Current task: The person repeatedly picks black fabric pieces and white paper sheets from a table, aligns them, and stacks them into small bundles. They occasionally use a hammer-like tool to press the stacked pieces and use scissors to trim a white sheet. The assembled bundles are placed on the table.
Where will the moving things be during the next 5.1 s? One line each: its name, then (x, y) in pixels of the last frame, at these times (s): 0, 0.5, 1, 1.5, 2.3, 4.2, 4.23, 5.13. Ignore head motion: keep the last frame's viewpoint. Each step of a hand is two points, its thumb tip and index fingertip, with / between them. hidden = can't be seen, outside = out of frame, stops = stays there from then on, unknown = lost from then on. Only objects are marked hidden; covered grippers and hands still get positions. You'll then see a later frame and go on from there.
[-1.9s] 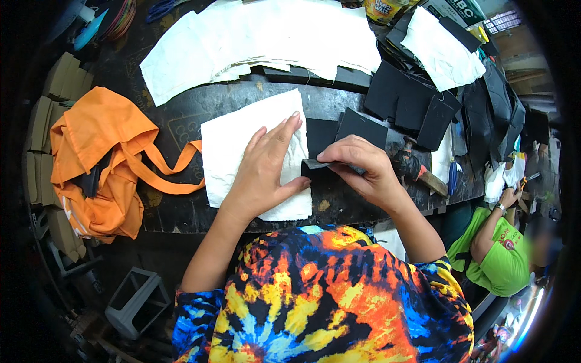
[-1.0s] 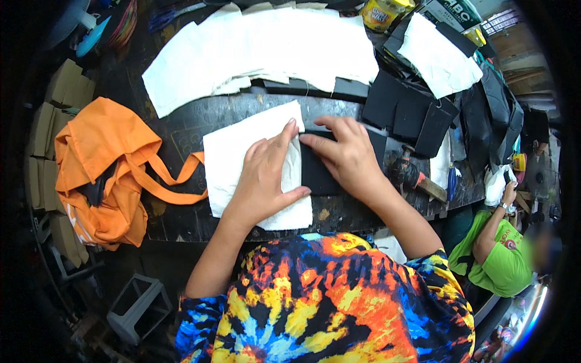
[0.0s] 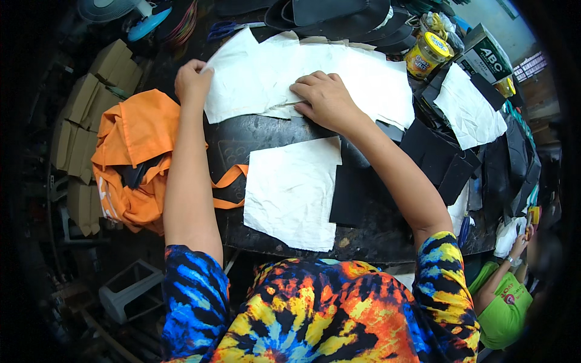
white fabric sheet: (241, 77) (306, 133) (309, 189) stops
black rectangular fabric piece: (397, 178) (397, 178) (397, 178) (397, 182) (396, 189) (355, 190) stops
hammer with wrapped head: (434, 217) (434, 217) (434, 217) (434, 217) (434, 217) (435, 221) (435, 222) (376, 203)
left hand: (210, 68)/(203, 65) (226, 116)/(247, 89) (283, 161)/(283, 150) (277, 156)/(275, 130) (329, 196)/(334, 173) (311, 160)/(314, 136) (311, 153)/(314, 130) (315, 152)/(318, 125)
right hand: (298, 106)/(293, 87) (326, 173)/(333, 114) (369, 206)/(371, 183) (399, 192)/(410, 179) (384, 192)/(425, 142) (430, 230)/(442, 215) (430, 231)/(442, 217) (371, 216)/(378, 192)

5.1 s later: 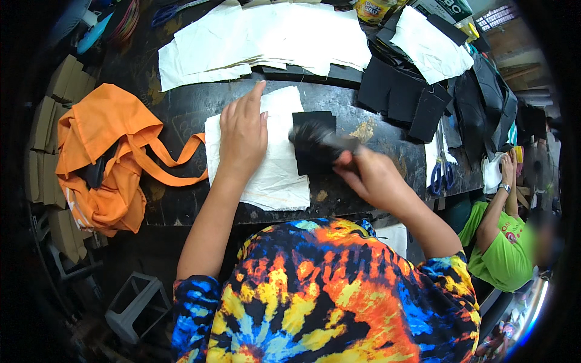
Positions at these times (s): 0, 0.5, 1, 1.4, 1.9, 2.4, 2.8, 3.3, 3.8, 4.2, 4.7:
white fabric sheet: hidden hidden (272, 167) (383, 61) hidden hidden hidden hidden hidden hidden hidden
black rectangular fabric piece: hidden hidden (319, 151) (418, 22) hidden hidden hidden hidden hidden hidden hidden
white fabric sheet: (261, 152) (261, 152) (273, 162) (379, 55) (429, 51) stops
black rectangular fabric piece: (314, 142) (314, 142) (319, 148) (420, 18) (454, 34) stops
hammer with wrapped head: (341, 154) (348, 182) (386, 161) (386, 161) (386, 161) (401, 164) stops
white fabric sheet: hidden hidden (239, 33) (239, 33) (239, 33) (218, 40) (224, 23) (262, 156) (258, 149) stops
black rectangular fabric piece: hidden hidden hidden hidden (371, 88) (371, 88) (371, 88) (373, 89) (343, 147) (317, 147) (316, 148)
left hand: (264, 115)/(261, 84) (263, 115)/(257, 83) (271, 136)/(265, 119) (257, 89)/(237, 56) (283, 140)/(288, 125) (243, 62)/(240, 53) (209, 34)/(211, 25) (290, 165)/(288, 143) (282, 149)/(278, 116) (283, 157)/(286, 126) (284, 157)/(286, 126)
right hand: (340, 171)/(342, 143) (352, 199)/(346, 169) (358, 177)/(373, 107) (444, 50)/(441, 21) (421, 115)/(425, 85) (398, 181)/(402, 157) (387, 91)/(395, 71) (375, 94)/(390, 78) (350, 132)/(352, 108) (319, 144)/(313, 131) (319, 145)/(312, 132)

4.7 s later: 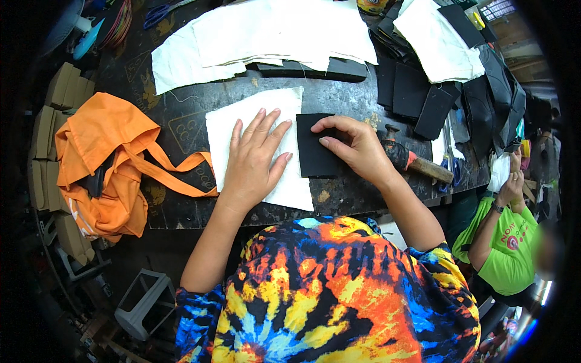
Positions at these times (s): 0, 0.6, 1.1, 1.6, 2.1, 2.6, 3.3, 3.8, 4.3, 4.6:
white fabric sheet: (239, 35) (239, 35) (239, 35) (237, 36) (238, 28) (318, 142) (259, 149) stops
black rectangular fabric piece: (433, 113) (433, 113) (433, 113) (433, 113) (433, 113) (433, 113) (433, 113) (433, 113) (419, 116) (420, 116)
left hand: (286, 155)/(287, 123) (288, 155)/(287, 123) (276, 137)/(275, 105) (217, 42)/(197, 37) (203, 20)/(199, 23) (278, 142)/(259, 15) (219, 157)/(220, 135) (209, 148)/(197, 120) (221, 151)/(210, 124) (264, 155)/(265, 132)
right hand: (322, 142)/(315, 128) (320, 146)/(314, 130) (303, 159)/(292, 128) (302, 51)/(291, 23) (296, 53)/(288, 29) (302, 47)/(295, 19) (313, 151)/(313, 123) (437, 113)/(448, 103) (427, 110)/(441, 101) (422, 110)/(440, 96)

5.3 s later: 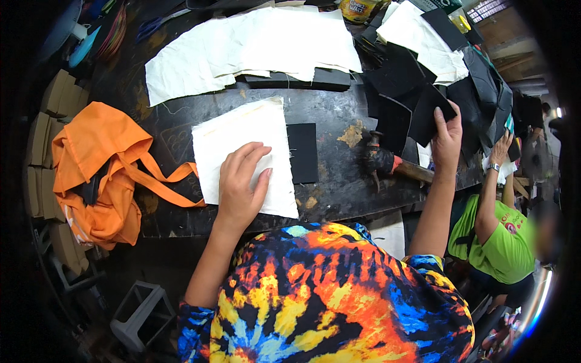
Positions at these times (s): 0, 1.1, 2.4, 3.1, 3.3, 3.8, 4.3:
black rectangular fabric piece: (429, 115) (460, 121) (304, 148) (303, 152) stops
bunch of black fabric pieces: (397, 77) (389, 95) (335, 86) stops
left hand: (266, 172)/(267, 150) (387, 88)/(389, 80) (258, 152)/(263, 135) (290, 176)/(283, 141) (285, 171)/(280, 139) (291, 178)/(286, 144) (262, 131)/(256, 110)
right hand: (433, 109)/(437, 98) (456, 111)/(459, 96) (311, 157)/(304, 136) (313, 160)/(304, 140) (314, 161)/(305, 142) (317, 162)/(311, 140) (292, 174)/(284, 138)

